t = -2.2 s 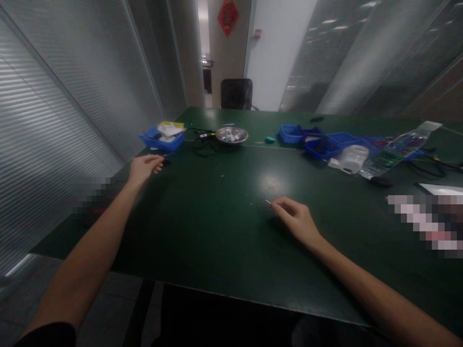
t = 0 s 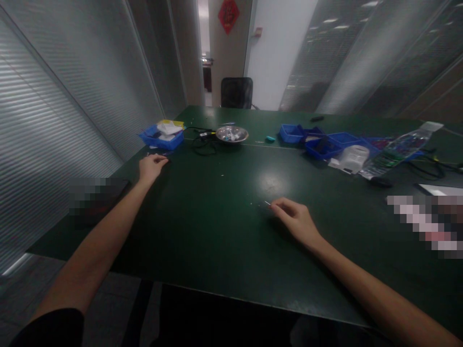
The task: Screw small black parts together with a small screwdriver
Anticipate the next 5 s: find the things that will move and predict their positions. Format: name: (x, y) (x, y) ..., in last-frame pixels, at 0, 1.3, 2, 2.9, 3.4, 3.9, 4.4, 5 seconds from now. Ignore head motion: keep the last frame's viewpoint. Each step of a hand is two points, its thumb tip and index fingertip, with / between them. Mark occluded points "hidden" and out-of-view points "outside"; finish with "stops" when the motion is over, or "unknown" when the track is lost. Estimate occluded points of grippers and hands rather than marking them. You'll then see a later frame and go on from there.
small screwdriver: (276, 205) (268, 225) (264, 232) (264, 233) (264, 226) (264, 232) (263, 224) (262, 226)
small black plastic housing: (165, 161) (233, 216) (237, 226) (236, 228) (236, 227) (236, 228) (239, 231) (171, 162)
left hand: (178, 166)/(177, 165) (253, 230)/(253, 225) (255, 241)/(256, 236) (254, 242)/(257, 237) (255, 243)/(256, 236) (254, 242)/(256, 237) (250, 244)/(258, 240) (186, 171)/(186, 167)
right hand: (285, 212)/(282, 216) (275, 232)/(274, 235) (273, 240)/(270, 242) (274, 241)/(272, 244) (271, 233)/(269, 236) (273, 240)/(271, 243) (271, 230)/(268, 234) (271, 233)/(267, 235)

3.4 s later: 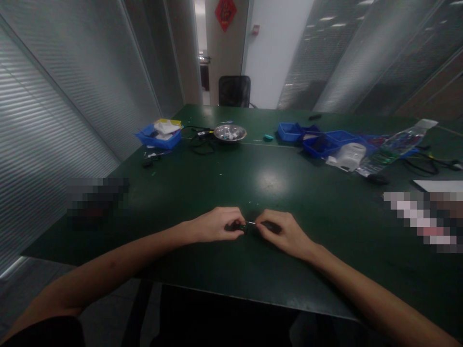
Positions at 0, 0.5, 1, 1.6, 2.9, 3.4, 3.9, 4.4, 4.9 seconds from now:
small black plastic housing: (235, 227) (234, 227) (238, 230) (169, 162) (170, 162) (169, 162) (171, 163) (233, 215) (233, 221)
left hand: (253, 241)/(254, 235) (252, 241)/(255, 236) (249, 243)/(256, 239) (183, 170)/(184, 166) (180, 164)/(180, 161) (183, 167)/(181, 164) (188, 168)/(188, 166) (253, 231)/(257, 226) (253, 236)/(256, 231)

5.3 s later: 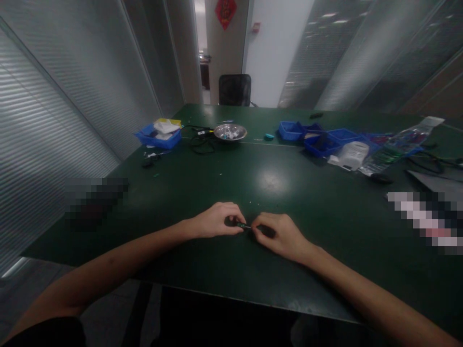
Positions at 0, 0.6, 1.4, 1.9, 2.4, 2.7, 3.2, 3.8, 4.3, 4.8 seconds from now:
small screwdriver: (258, 229) (264, 220) (262, 222) stops
small black plastic housing: (232, 222) (235, 226) (167, 157) (172, 155) (177, 160) stops
left hand: (254, 238)/(255, 232) (244, 237)/(253, 233) (184, 166)/(183, 162) (189, 165)/(188, 161) (175, 158)/(177, 158) (174, 175)/(171, 173) (179, 162)/(178, 163) (188, 163)/(187, 160) stops
right hand: (267, 236)/(265, 239) (272, 226)/(269, 230) (271, 228)/(268, 232) stops

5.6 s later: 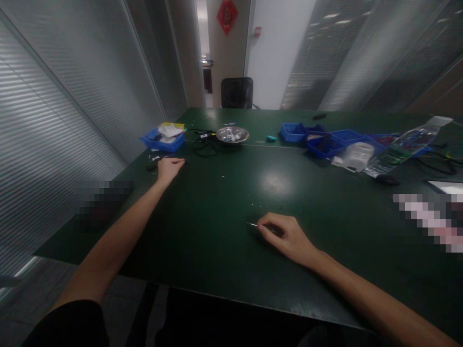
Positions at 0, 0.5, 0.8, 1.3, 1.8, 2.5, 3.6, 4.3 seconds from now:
small screwdriver: (264, 227) (264, 228) (264, 227) (264, 228) (264, 229) (264, 229) (275, 233) (273, 237)
small black plastic housing: (182, 163) (182, 163) (182, 163) (182, 163) (182, 163) (182, 163) (243, 232) (244, 232)
left hand: (194, 168)/(194, 166) (194, 172)/(197, 168) (192, 167)/(192, 166) (191, 167)/(192, 164) (186, 160)/(187, 158) (187, 168)/(191, 154) (262, 246)/(264, 240) (262, 246)/(264, 242)
right hand: (272, 233)/(270, 237) (272, 234)/(269, 237) (272, 234)/(269, 238) (272, 234)/(270, 238) (272, 235)/(270, 239) (273, 235)/(270, 240) (284, 242)/(283, 244) (283, 244)/(282, 246)

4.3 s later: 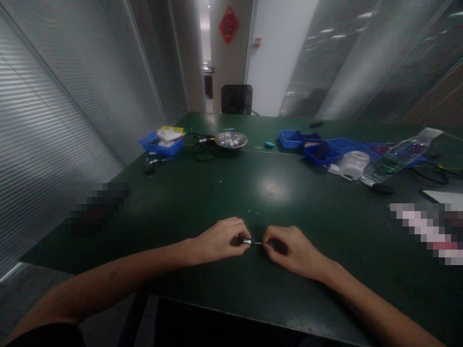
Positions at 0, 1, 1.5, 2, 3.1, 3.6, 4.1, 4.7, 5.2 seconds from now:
small screwdriver: (270, 245) (273, 228) (272, 229) (274, 226) (271, 227) (270, 229) (270, 230) (265, 239) (261, 239)
small black plastic housing: (240, 240) (244, 245) (176, 165) (180, 165) (180, 165) (179, 165) (179, 166) (233, 231) (234, 232)
left hand: (258, 254)/(260, 250) (250, 255)/(262, 255) (192, 175)/(193, 171) (180, 168)/(182, 168) (190, 169)/(190, 166) (193, 171)/(192, 169) (198, 173)/(196, 171) (252, 247)/(253, 242) (252, 249)/(254, 243)
right hand: (280, 253)/(278, 255) (281, 234)/(281, 239) (280, 235)/(279, 240) (281, 231)/(281, 236) (278, 233)/(279, 238) (278, 235)/(278, 240) (277, 235)/(277, 240) (272, 246)/(270, 248) (268, 247)/(267, 251)

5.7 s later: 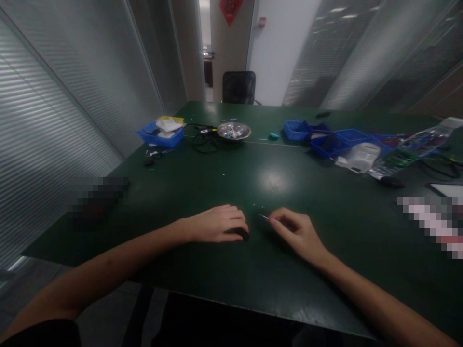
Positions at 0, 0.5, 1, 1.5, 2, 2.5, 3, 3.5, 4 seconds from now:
small black plastic housing: (243, 232) (178, 160) (171, 157) (171, 157) (171, 157) (171, 157) (171, 157) (171, 157) hidden
left hand: (252, 246)/(260, 241) (194, 168)/(194, 165) (183, 171)/(175, 170) (181, 160)/(179, 159) (180, 158)/(181, 158) (182, 161)/(182, 159) stops

